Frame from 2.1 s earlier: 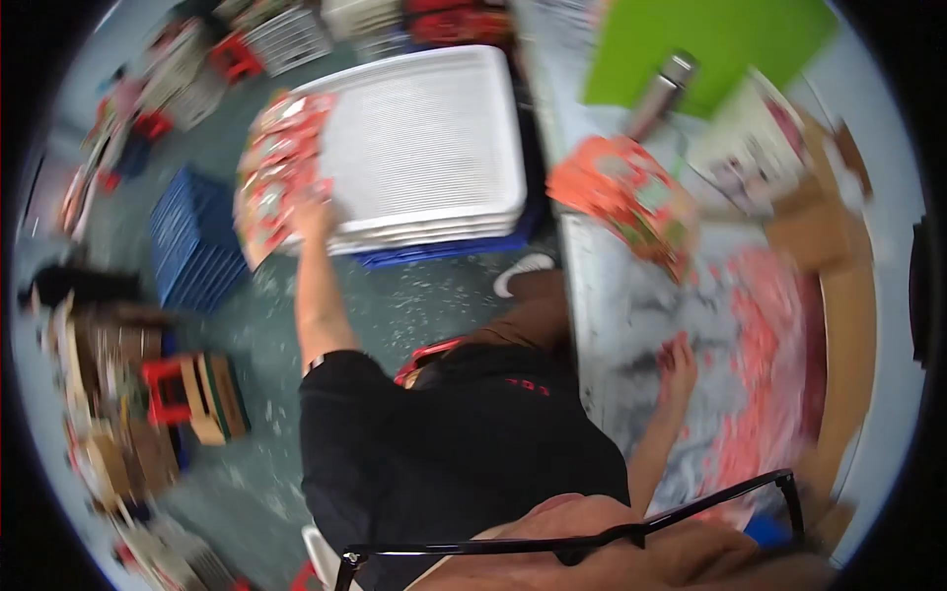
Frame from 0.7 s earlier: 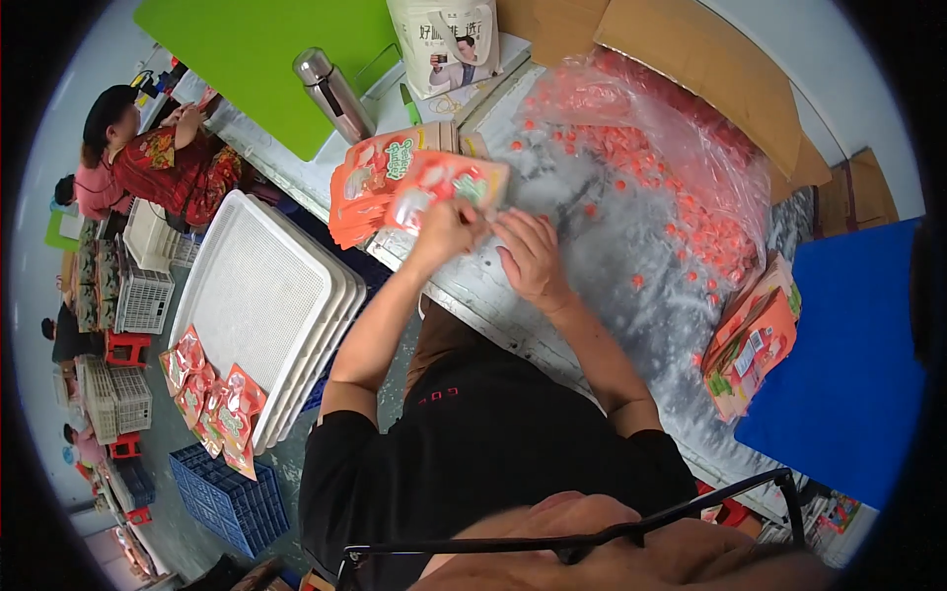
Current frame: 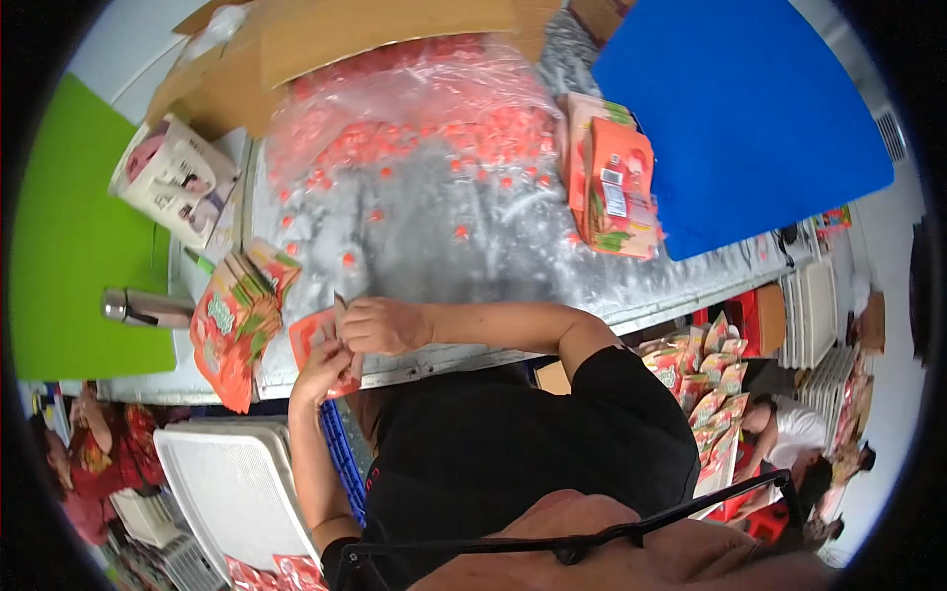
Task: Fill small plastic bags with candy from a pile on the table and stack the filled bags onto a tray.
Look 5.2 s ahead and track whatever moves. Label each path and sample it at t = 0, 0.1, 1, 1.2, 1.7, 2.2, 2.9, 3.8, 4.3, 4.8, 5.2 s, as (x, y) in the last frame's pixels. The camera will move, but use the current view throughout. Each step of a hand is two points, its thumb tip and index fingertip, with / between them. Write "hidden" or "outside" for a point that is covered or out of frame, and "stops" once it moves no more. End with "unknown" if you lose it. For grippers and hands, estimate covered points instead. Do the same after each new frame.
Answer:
red printed candy pouch: (324, 350) (325, 350) (370, 367) (369, 384) (365, 378) (318, 384) (273, 379) (290, 361) (279, 380) (290, 361) (305, 390)
left hand: (349, 351)/(356, 352) (361, 356)/(363, 360) (383, 371)/(367, 319) (393, 394)/(386, 308) (359, 389)/(346, 343) (307, 394)/(296, 359) (242, 382)/(238, 345) (258, 363)/(248, 337) (248, 386)/(243, 351) (256, 362)/(253, 343) (275, 380)/(274, 353)
right hand: (365, 353)/(365, 345) (370, 359)/(368, 351) (390, 393)/(384, 380) (397, 382)/(409, 372) (357, 302)/(342, 276) (328, 215)/(317, 192) (233, 299)/(226, 267) (258, 299)/(238, 253) (238, 295)/(247, 302) (263, 289)/(253, 257) (352, 225)/(343, 207)

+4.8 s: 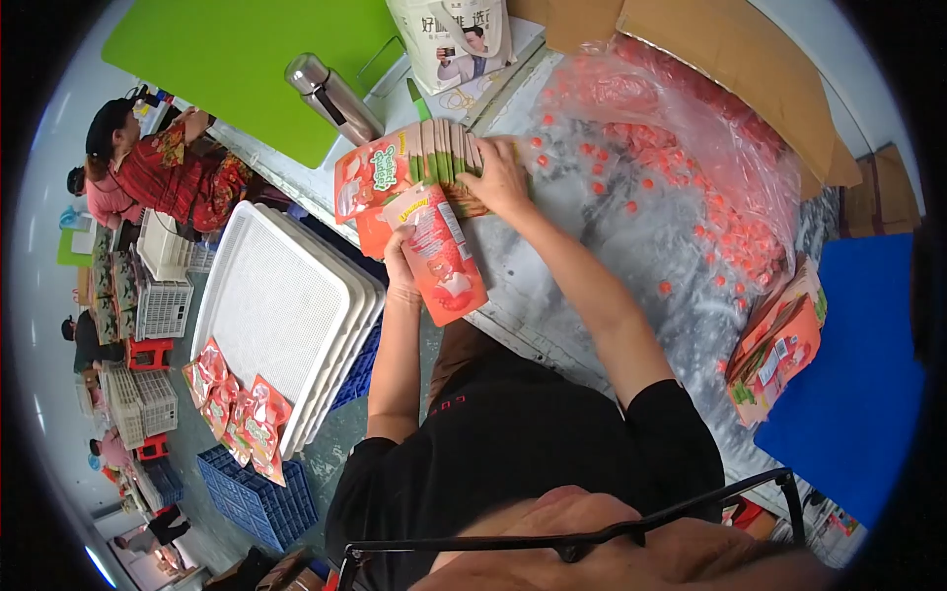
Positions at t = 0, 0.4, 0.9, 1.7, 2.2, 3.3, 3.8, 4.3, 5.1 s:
red printed candy pouch: (440, 254) (438, 294) (462, 312) (469, 316) (486, 286) (487, 312) (509, 318) (501, 301) (514, 281)
left hand: (409, 230)/(417, 211) (422, 264)/(435, 238) (461, 311)/(466, 260) (471, 321)/(475, 264) (494, 318)/(492, 249) (517, 333)/(514, 304) (515, 349)/(518, 279) (517, 326)/(514, 263) (550, 307)/(537, 247)
right hand: (464, 174)/(478, 141) (581, 193)/(584, 172) (606, 269)/(609, 240) (598, 291)/(611, 272) (542, 290)/(544, 255) (520, 346)/(517, 327) (560, 325)/(559, 289) (566, 281)/(573, 273) (562, 244)/(556, 228)

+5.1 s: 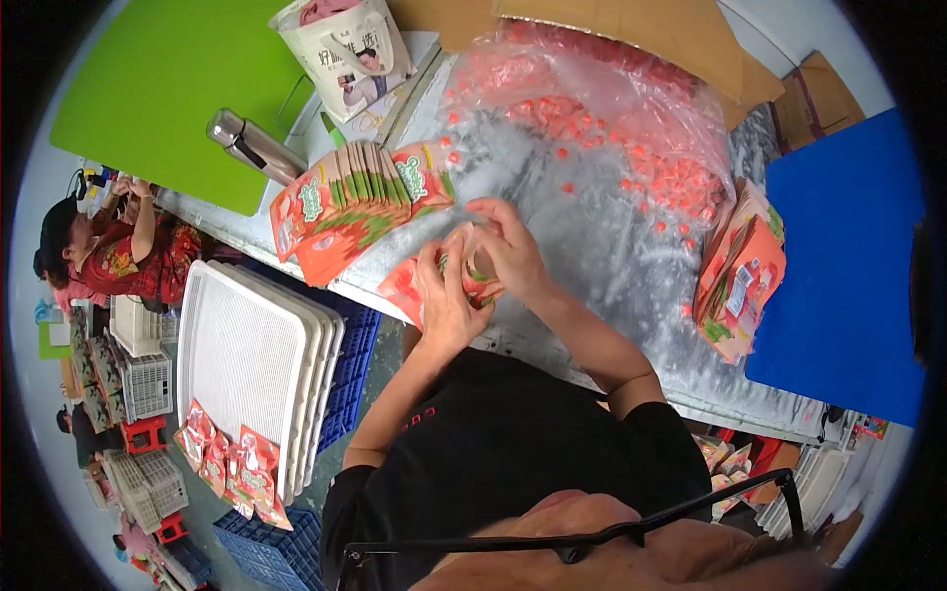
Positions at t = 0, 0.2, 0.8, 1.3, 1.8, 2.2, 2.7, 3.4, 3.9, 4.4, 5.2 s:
red printed candy pouch: (444, 275) (449, 255) (442, 258) (422, 286) (419, 289) (417, 292) (415, 296) (397, 293) (441, 292) (448, 280) (425, 281)
handful of red wrapped candies: hidden hidden hidden (524, 255) (526, 261) (526, 261) (522, 264) (518, 255) (516, 248) (481, 248) hidden
left hand: (489, 292)/(455, 236) (479, 273)/(431, 218) (465, 280)/(421, 230) (448, 302)/(401, 256) unknown
right hand: (479, 227)/(471, 214) (485, 221)/(469, 193) (505, 155)/(505, 135) (524, 258)/(522, 223) (561, 252)/(563, 225) (598, 239)/(598, 231) (525, 277)/(528, 241) (464, 303)/(452, 282) (508, 224)/(509, 235) (503, 230)/(491, 225) (470, 189)/(495, 153)

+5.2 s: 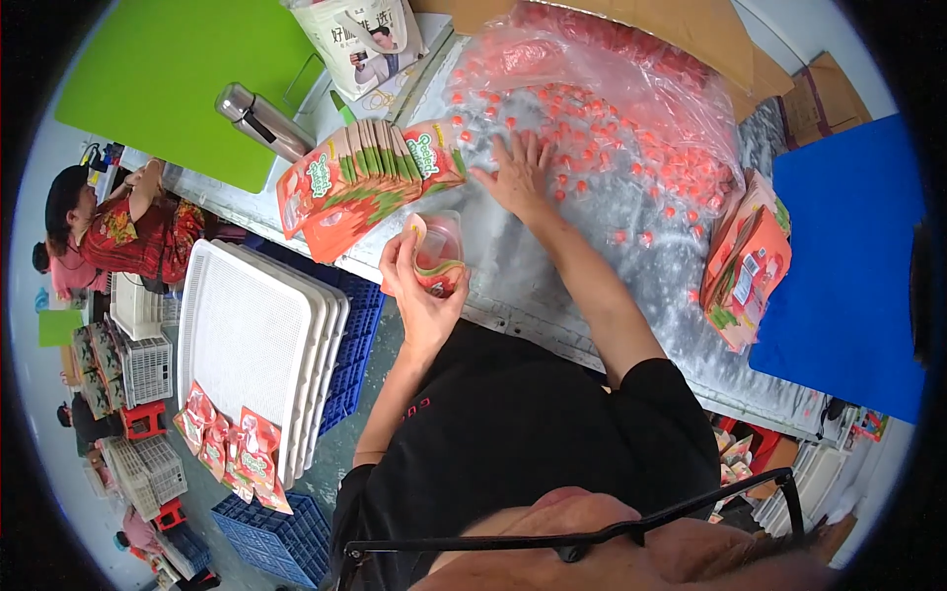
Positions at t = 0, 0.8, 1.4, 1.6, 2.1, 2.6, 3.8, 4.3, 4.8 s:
red printed candy pouch: (435, 256) (430, 263) (426, 266) (424, 267) (420, 269) (453, 255) (435, 242) (433, 275) (409, 265)
handful of red wrapped candies: hidden (499, 201) (497, 211) (496, 215) (481, 226) (521, 209) hidden hidden hidden
right hand: (479, 169)/(505, 134) (488, 223)/(503, 171) (470, 209)/(466, 171) (507, 214)/(496, 182) (483, 252)/(473, 202) (507, 189)/(509, 193) (426, 261)/(431, 235) (452, 283)/(445, 276) (432, 278)/(396, 252)

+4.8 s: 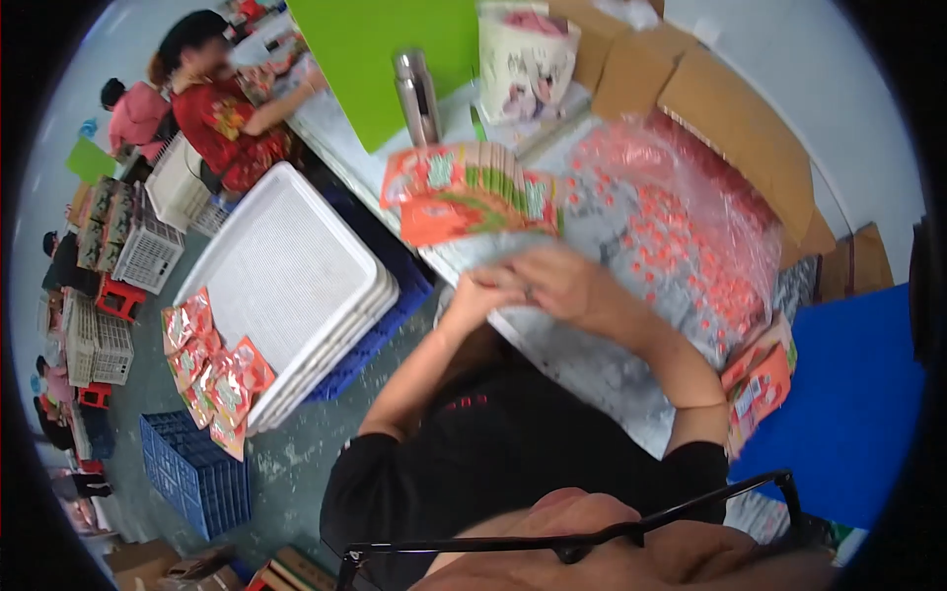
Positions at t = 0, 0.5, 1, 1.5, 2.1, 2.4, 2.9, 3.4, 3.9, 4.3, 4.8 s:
red printed candy pouch: (507, 281) (520, 298) (515, 307) (464, 294) (221, 352) stops
red printed candy pouch: hidden hidden hidden hidden hidden hidden (436, 177) (503, 227) (504, 273) (514, 274) (544, 313)
left hand: (519, 298)/(520, 292) (500, 278)/(505, 267) (495, 274)/(502, 277) (425, 273)/(448, 271) (218, 342)/(205, 358) (465, 213)/(452, 204) (458, 174)/(452, 182) (527, 260)/(516, 264) (525, 306)/(521, 308) (535, 301)/(533, 296) (554, 358)/(582, 290)
right hand: (530, 299)/(513, 263) (551, 276)/(546, 274) (531, 275)/(526, 267) (495, 250)/(484, 242) (572, 271)/(564, 270) (559, 289)/(550, 288) (576, 308)/(568, 305) (542, 275)/(538, 254) (542, 319)/(540, 312) (526, 335)/(521, 318) (537, 363)/(531, 343)

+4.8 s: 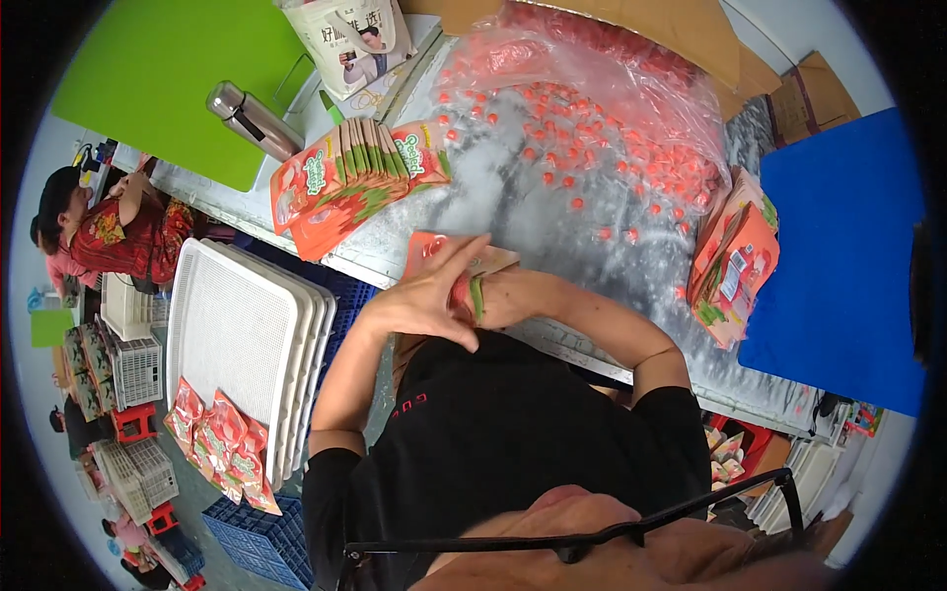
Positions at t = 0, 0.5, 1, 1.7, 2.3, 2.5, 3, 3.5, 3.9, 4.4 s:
red printed candy pouch: (451, 273) (441, 284) (425, 293) (413, 293) (413, 266) (428, 265) (440, 255) (450, 246) (436, 245) (419, 252)
handful of red wrapped candies: hidden hidden hidden (508, 226) (484, 250) (503, 221) (474, 215) (477, 222) hidden hidden
left hand: (476, 319)/(479, 234) (443, 299)/(449, 260) (431, 301)/(425, 269) (416, 298)/(406, 254) (426, 287)/(401, 235) (438, 286)/(422, 234) (468, 271)/(433, 220) (477, 268)/(441, 212) (463, 264)/(416, 214) (446, 268)/(402, 222)
right hand: (469, 325)/(457, 306) (497, 204)/(504, 183) (502, 192)/(506, 163) (511, 215)/(509, 183) (477, 249)/(476, 238) (489, 197)/(489, 198) (466, 195)/(459, 192) (489, 190)/(470, 184) (522, 176)/(515, 163) (537, 198)/(534, 172)

